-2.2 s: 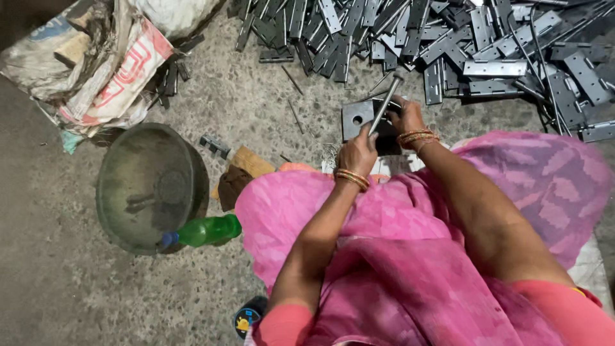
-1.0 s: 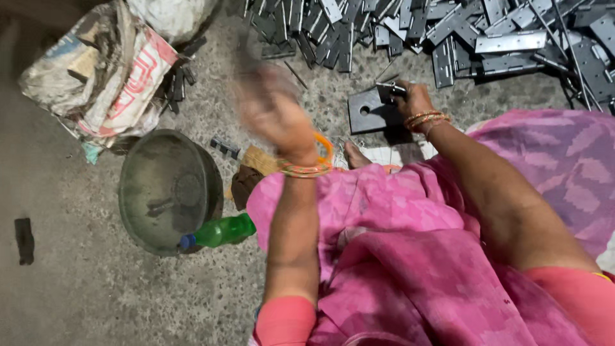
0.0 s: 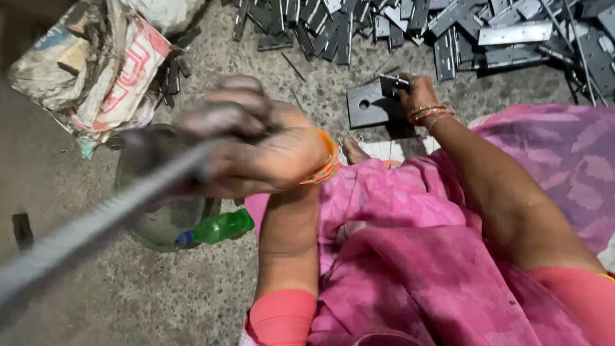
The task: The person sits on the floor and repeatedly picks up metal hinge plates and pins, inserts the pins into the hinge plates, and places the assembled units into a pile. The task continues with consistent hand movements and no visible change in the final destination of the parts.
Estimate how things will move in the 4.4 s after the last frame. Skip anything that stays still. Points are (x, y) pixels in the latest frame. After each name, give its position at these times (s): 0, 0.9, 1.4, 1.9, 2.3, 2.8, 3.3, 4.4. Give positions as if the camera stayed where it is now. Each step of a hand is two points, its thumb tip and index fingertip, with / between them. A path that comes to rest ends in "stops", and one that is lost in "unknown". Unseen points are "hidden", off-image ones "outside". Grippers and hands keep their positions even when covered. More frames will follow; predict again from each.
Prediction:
long steel bolt: (101, 219) (163, 219) (346, 52) (393, 89) (365, 93) (339, 98) stops
stack of dark metal hinges: (392, 86) (394, 89) (395, 87) (400, 91) (404, 94) (540, 52) hidden hidden
left hand: (257, 147)/(278, 121) (299, 137)/(304, 126) (346, 92)/(344, 92) (381, 116)/(374, 102) (339, 112)/(337, 107) (333, 119)/(334, 121) (336, 112)/(338, 116) (339, 111)/(339, 105)
right hand: (392, 86)/(391, 73) (394, 88)/(391, 76) (397, 87)/(396, 72) (398, 88)/(394, 74) (400, 81)/(412, 64) (559, 45)/(559, 39) unknown

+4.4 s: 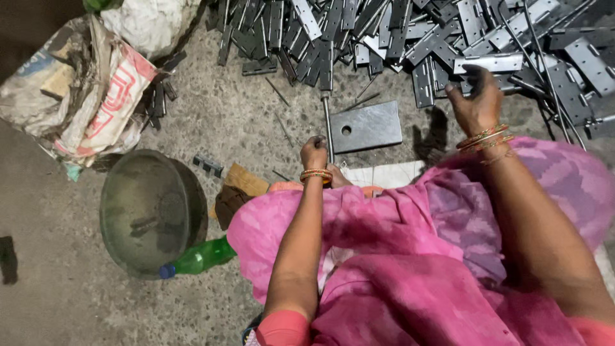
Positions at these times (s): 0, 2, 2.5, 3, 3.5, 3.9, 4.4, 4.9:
left hand: (323, 134)/(323, 129) (342, 133)/(332, 114) (347, 135)/(333, 124) (349, 141)/(331, 124) (345, 138)/(337, 134) (339, 138)/(333, 139) (342, 140)/(331, 136) (350, 139)/(334, 130)
right hand: (447, 87)/(467, 69) (356, 101)/(366, 86) (362, 109)/(370, 96) (355, 111)/(364, 96) (361, 108)/(369, 93) stops

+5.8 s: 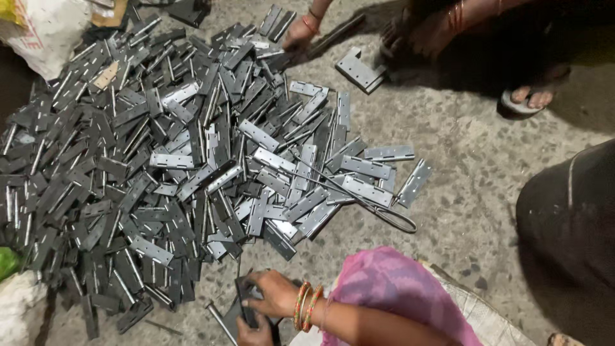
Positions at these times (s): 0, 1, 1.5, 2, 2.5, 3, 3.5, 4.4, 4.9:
stack of dark metal hinges: (247, 300) (246, 306) (215, 303) (240, 307) (249, 280) (248, 274) (240, 277) (248, 276) (291, 229)
left hand: (259, 308)/(248, 312) (256, 310)/(246, 318) (224, 318)/(224, 315) (250, 317)/(241, 320) (261, 300)/(240, 291) (249, 296)/(249, 288) (241, 298)/(248, 291) (243, 299)/(250, 287) (260, 283)/(263, 281)
right hand: (245, 304)/(242, 285) (241, 306)/(241, 288) (245, 299)/(244, 283) (244, 298)/(244, 281) (237, 285)/(255, 268) (242, 278)/(256, 270) (246, 280)/(251, 267) (241, 289)/(249, 280) (286, 233)/(290, 228)

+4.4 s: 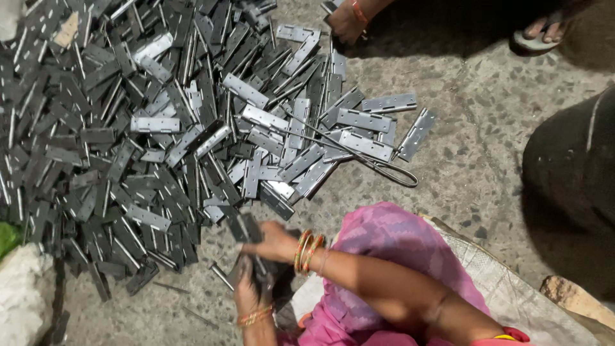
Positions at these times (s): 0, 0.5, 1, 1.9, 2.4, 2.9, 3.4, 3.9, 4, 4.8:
stack of dark metal hinges: (248, 235) (288, 187) (286, 193) (265, 207) (261, 211) (261, 211) (256, 204) (256, 203) (258, 209) (254, 223)
steel hinge: hidden hidden hidden (216, 217) (231, 243) (156, 266) (245, 254) (239, 258) (244, 259) (254, 244)
left hand: (245, 257)/(251, 246) (261, 242)/(264, 240) (231, 223)/(220, 224) (229, 216)/(205, 223) (219, 247)/(225, 247) (182, 270)/(171, 273) (252, 261)/(246, 263) (251, 262)/(239, 262) (256, 270)/(245, 273) (261, 249)/(259, 243)
right hand: (242, 248)/(249, 239) (283, 191)/(287, 186) (279, 194)/(283, 182) (259, 208)/(264, 196) (255, 212)/(267, 192) (256, 215)/(272, 184) (252, 222)/(267, 188) (256, 226)/(265, 181) (254, 226)/(256, 188) (243, 231)/(258, 221)

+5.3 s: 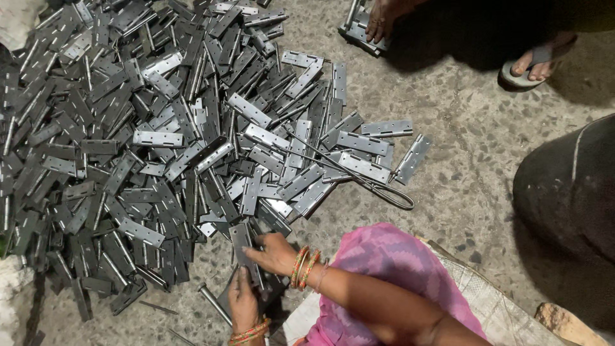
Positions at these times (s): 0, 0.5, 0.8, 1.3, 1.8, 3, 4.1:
long steel bolt: (217, 306) (217, 306) (217, 306) (217, 306) (217, 306) (227, 299) outside
stack of dark metal hinges: (248, 250) (248, 255) (254, 241) (262, 247) (272, 257) (267, 264) (262, 267)
steel hinge: (245, 254) (245, 257) (223, 257) hidden hidden hidden hidden
left hand: (242, 268)/(255, 263) (236, 272)/(242, 266) (223, 276)/(225, 273) (253, 272)/(234, 264) (282, 274)/(262, 270) (253, 316)/(237, 312) outside
right hand: (245, 251)/(258, 249) (247, 242)/(256, 252) (245, 237)/(253, 207) (251, 242)/(258, 218) (268, 265)/(267, 254) (268, 270)/(253, 259) (270, 272)/(254, 265)

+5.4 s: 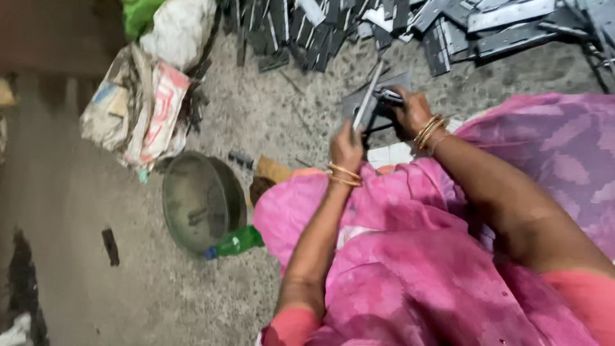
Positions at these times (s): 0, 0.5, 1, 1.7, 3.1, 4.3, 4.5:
long steel bolt: (367, 96) (156, 210) (164, 110) hidden (394, 112) (304, 112) (312, 112)
stack of dark metal hinges: (387, 99) (388, 101) (388, 104) (391, 100) (398, 108) (400, 94) (421, 90)
left hand: (357, 125)/(353, 117) (251, 163)/(231, 154) (231, 136)/(217, 122) (306, 126)/(304, 116) (380, 140)/(378, 134) (311, 131)/(313, 130) (311, 123)/(316, 125)
right hand: (395, 106)/(385, 87) (391, 107)/(387, 93) (391, 110)/(386, 93) (391, 106)/(386, 90) (395, 103)/(394, 89) (395, 91)/(396, 82) (410, 82)/(414, 79)

